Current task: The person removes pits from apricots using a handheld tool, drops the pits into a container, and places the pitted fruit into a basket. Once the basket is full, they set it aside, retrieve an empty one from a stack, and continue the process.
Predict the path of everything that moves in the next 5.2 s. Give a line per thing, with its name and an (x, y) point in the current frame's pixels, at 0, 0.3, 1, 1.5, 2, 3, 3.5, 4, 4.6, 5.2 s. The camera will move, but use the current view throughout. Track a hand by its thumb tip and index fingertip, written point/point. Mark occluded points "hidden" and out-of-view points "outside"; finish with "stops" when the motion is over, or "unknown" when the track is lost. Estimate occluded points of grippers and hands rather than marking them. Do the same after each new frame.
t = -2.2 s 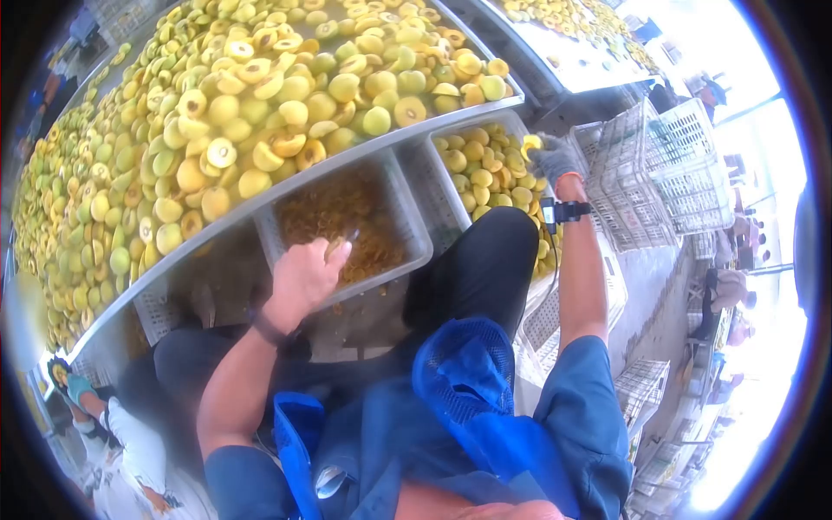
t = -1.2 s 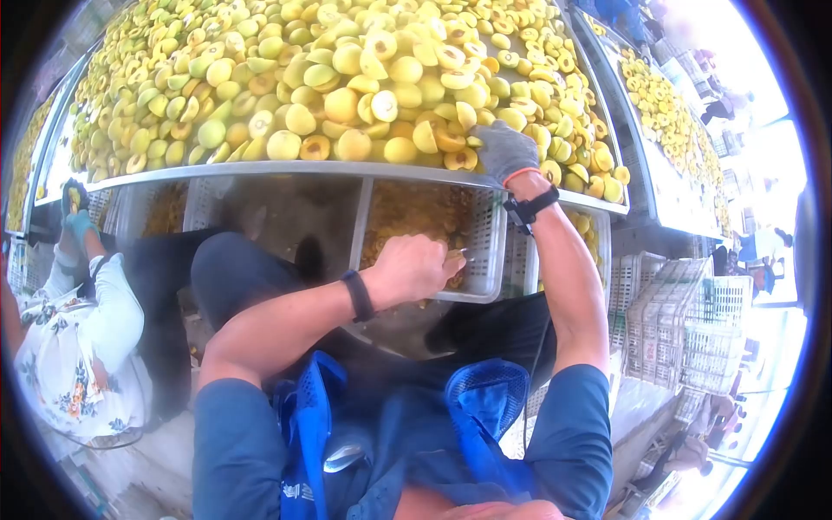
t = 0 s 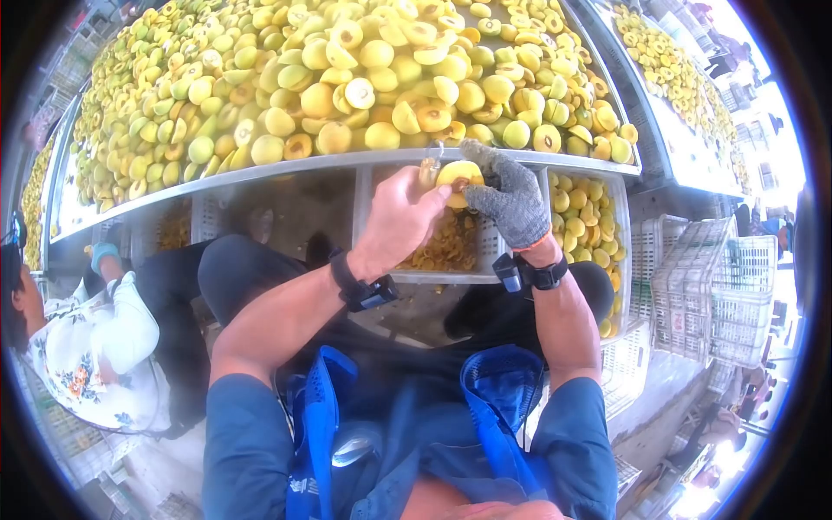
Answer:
wooden-handled pitting tool: (428, 174) (420, 172) (446, 190) (456, 202) (459, 197) (452, 225) (425, 213) (447, 228) (444, 213) (415, 179)
yellow apricot half: (459, 182) (453, 175) (464, 170) (469, 179) (472, 171) (473, 188) (535, 164) hidden hidden hidden
left hand: (447, 189)/(446, 188) (436, 184)/(441, 188) (452, 198)/(435, 218) (462, 203)/(454, 236) (461, 194)/(462, 227) (451, 209)/(454, 245) (428, 223)/(408, 215) (452, 239)/(430, 232) (445, 237)/(421, 225) (423, 192)/(410, 198)
right hand: (463, 189)/(465, 150) (455, 190)/(455, 160) (466, 176)/(469, 153) (475, 188)/(474, 147) (478, 182)/(486, 144) (471, 202)/(473, 175) (537, 170)/(541, 144) (621, 217)/(631, 206) (436, 118)/(446, 116) (438, 149)/(447, 112)

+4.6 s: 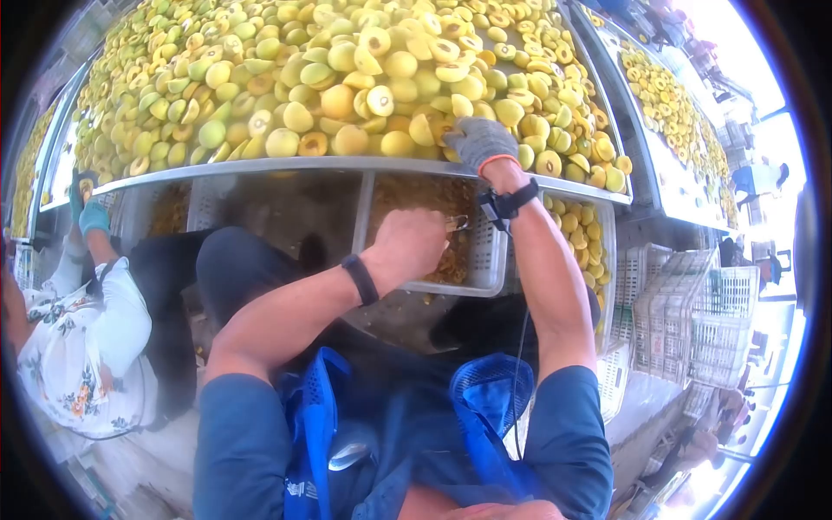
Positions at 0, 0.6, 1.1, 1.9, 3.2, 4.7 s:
wooden-handled pitting tool: (452, 224) (433, 189) (461, 197) (465, 203) (474, 218) (461, 243)
yellow apricot half: hidden (466, 151) (481, 176) (482, 184) (486, 200) (479, 213)
left hand: (451, 247)/(430, 233) (440, 201)/(426, 207) (465, 212)/(452, 220) (470, 214)/(454, 229) (480, 229)/(466, 253) (463, 229)/(457, 261)
right hand: (452, 134)/(460, 133) (455, 163)/(467, 129) (483, 189)/(490, 163) (483, 196)/(489, 172) (490, 208)/(491, 177) (492, 223)/(481, 197)

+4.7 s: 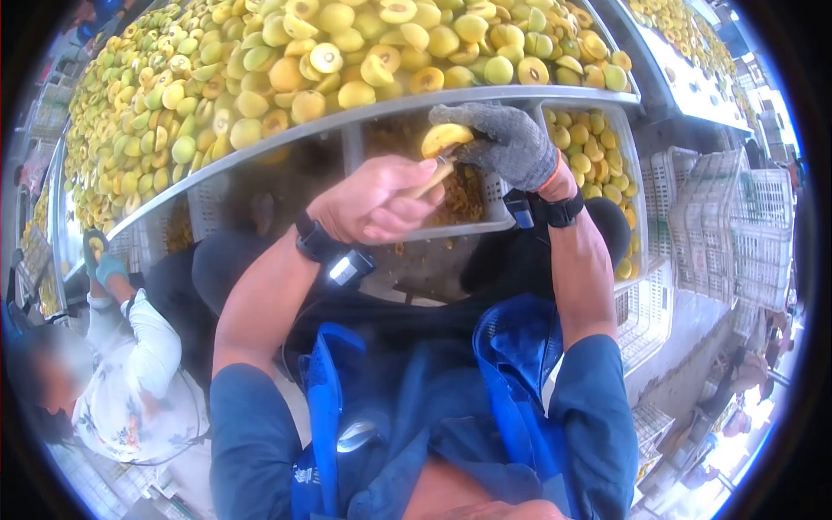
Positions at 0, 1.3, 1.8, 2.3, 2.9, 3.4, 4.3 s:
wooden-handled pitting tool: (432, 178) (425, 162) (418, 169) (428, 187) (415, 182) (372, 113) (400, 129)
yellow apricot half: (446, 139) (622, 160) (620, 163) hidden hidden hidden hidden
yellow apricot half: (426, 81) (426, 81) (426, 81) (426, 81) (422, 79) (420, 101) (421, 137)
left hand: (430, 161)/(432, 200) (440, 168)/(401, 185) (429, 170)/(404, 176) (436, 194)/(409, 195) (425, 191)/(395, 195) (410, 128)/(392, 97) (426, 161)/(410, 118)
right hand: (465, 147)/(442, 121) (624, 162)/(622, 150) (622, 163)/(628, 156) (606, 106)/(603, 93) (420, 83)/(412, 56) (422, 114)/(415, 82) (434, 149)/(417, 135)

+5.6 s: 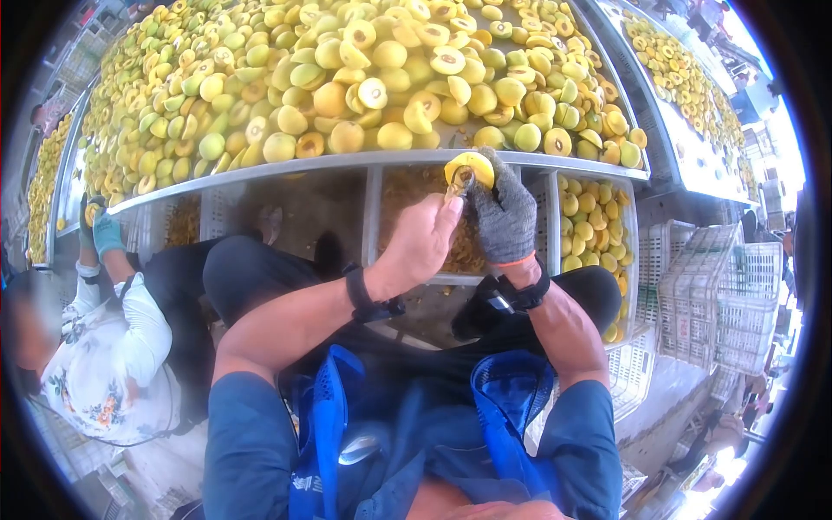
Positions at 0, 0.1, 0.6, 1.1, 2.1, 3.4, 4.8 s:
wooden-handled pitting tool: (454, 191) (455, 192) (458, 189) (466, 192) (468, 194) (477, 210) (474, 239)
yellow apricot half: (469, 170) (470, 170) (474, 166) (480, 168) (479, 167) (483, 185) (493, 169)
left hand: (457, 200)/(452, 225) (458, 201)/(453, 225) (466, 194)/(456, 216) (467, 192)/(467, 231) (469, 192)/(469, 228) (476, 212)/(464, 248) (463, 242)/(434, 263)
right hand: (474, 182)/(482, 152) (475, 182)/(485, 152) (477, 183)/(494, 147) (488, 181)/(491, 144) (484, 182)/(490, 147) (484, 199)/(486, 162) (511, 168)/(498, 162)

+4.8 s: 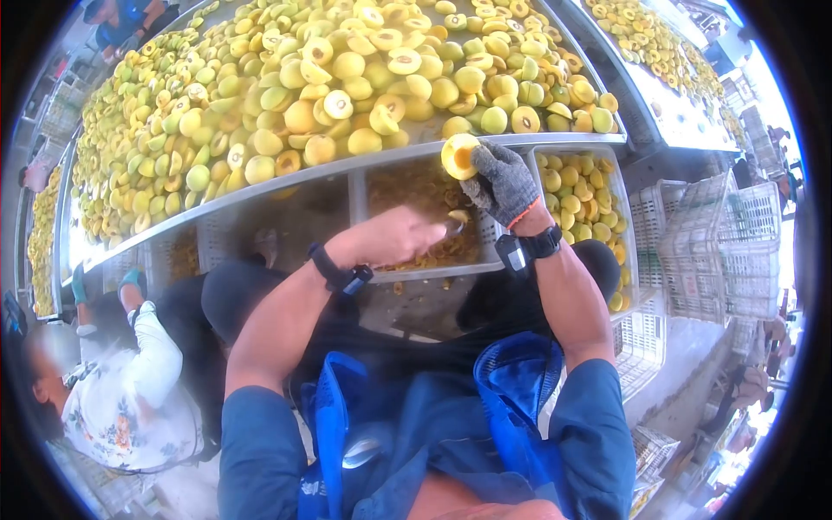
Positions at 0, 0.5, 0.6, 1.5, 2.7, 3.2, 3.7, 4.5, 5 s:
wooden-handled pitting tool: (450, 225) (432, 256) (437, 256) (439, 261) (409, 202) (428, 166) (427, 170) (436, 179) (440, 180)
yellow apricot half: (460, 156) (591, 148) (617, 164) hidden hidden hidden hidden hidden hidden
yellow apricot half: hidden hidden hidden hidden (412, 112) (450, 133) (444, 146) (452, 143) (452, 142)
left hand: (439, 230)/(416, 254) (438, 265)/(413, 261) (441, 267)/(417, 263) (444, 271)/(421, 266) (417, 208)/(410, 220) (424, 174)/(438, 202) (429, 175)/(438, 205) (429, 163)/(451, 192) (434, 163)/(452, 196)
right hand: (474, 151)/(463, 148) (604, 143)/(593, 142) (628, 160)/(620, 157) (575, 199)/(576, 189) (412, 120)/(411, 97) (452, 150)/(455, 117) (442, 163)/(458, 129) (450, 162)/(465, 130) (455, 163)/(464, 132)

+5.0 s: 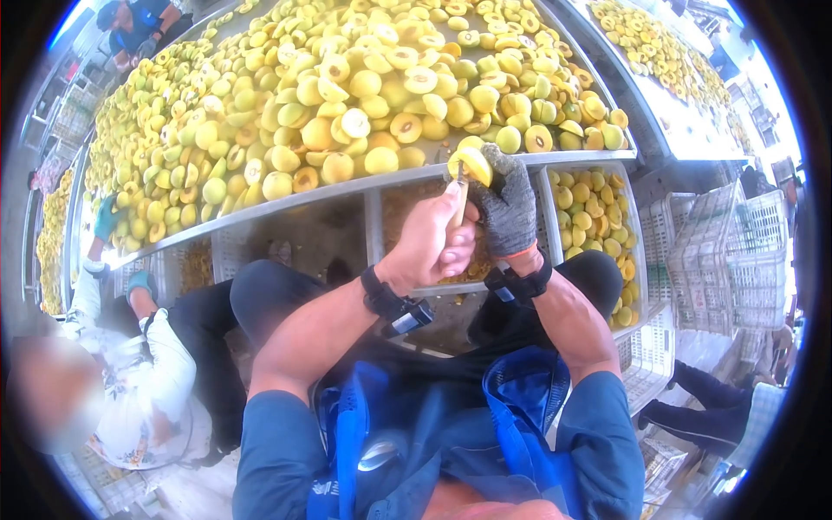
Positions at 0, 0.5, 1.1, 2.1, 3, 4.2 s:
wooden-handled pitting tool: (458, 203) (464, 211) (471, 207) (482, 201) (480, 216) (475, 210)
yellow apricot half: (469, 165) (482, 170) (489, 168) (489, 174) (493, 194) (487, 175)
left hand: (452, 186)/(469, 219) (463, 192)/(474, 231) (468, 190)/(481, 227) (484, 198)/(476, 232) (487, 218)/(478, 249) (473, 196)/(487, 229)
right hand: (472, 186)/(481, 155) (483, 187)/(490, 152) (489, 183)/(495, 148) (492, 195)/(492, 157) (499, 200)/(490, 167) (491, 189)/(500, 154)

